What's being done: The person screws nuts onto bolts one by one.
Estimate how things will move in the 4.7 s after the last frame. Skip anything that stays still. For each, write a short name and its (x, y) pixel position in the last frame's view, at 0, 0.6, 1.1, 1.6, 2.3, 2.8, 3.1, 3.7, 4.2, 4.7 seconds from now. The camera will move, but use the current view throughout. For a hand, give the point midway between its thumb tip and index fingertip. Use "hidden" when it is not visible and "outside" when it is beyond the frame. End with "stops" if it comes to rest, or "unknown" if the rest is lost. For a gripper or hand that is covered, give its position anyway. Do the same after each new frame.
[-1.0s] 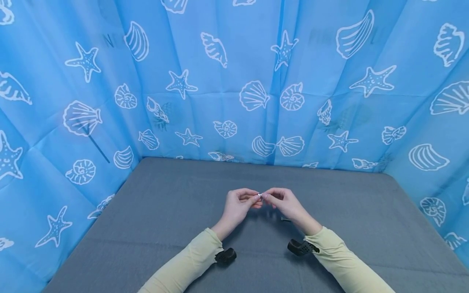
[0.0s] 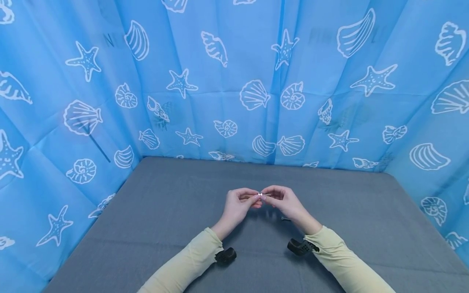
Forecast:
silver bolt: (262, 195) (260, 195) (259, 195) (260, 195) (256, 198) (252, 203) (250, 204) (249, 199) stops
small silver hex nut: (261, 195) (261, 196) (260, 196) (260, 196) (254, 198) (251, 203) (248, 204) (247, 199) stops
left hand: (264, 196) (265, 196) (264, 196) (265, 196) (258, 198) (255, 203) (252, 204) (250, 197) stops

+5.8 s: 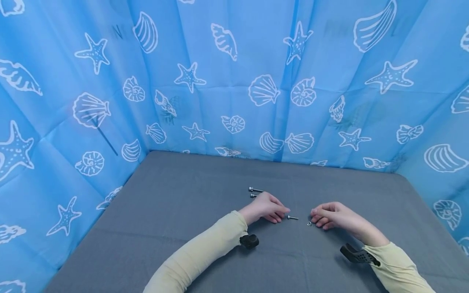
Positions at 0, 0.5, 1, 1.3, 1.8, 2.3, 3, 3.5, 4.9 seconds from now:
silver bolt: (292, 217) (293, 219) (294, 219) (292, 217) (291, 217) (283, 198) (273, 190) stops
small silver hex nut: (309, 224) (308, 224) (308, 224) (308, 224) (307, 218) (294, 196) (277, 190) stops
left hand: (293, 212) (295, 217) (294, 219) (294, 219) (292, 218) (284, 200) (273, 191) stops
right hand: (315, 213) (313, 222) (313, 225) (312, 224) (312, 219) (298, 196) (283, 190) stops

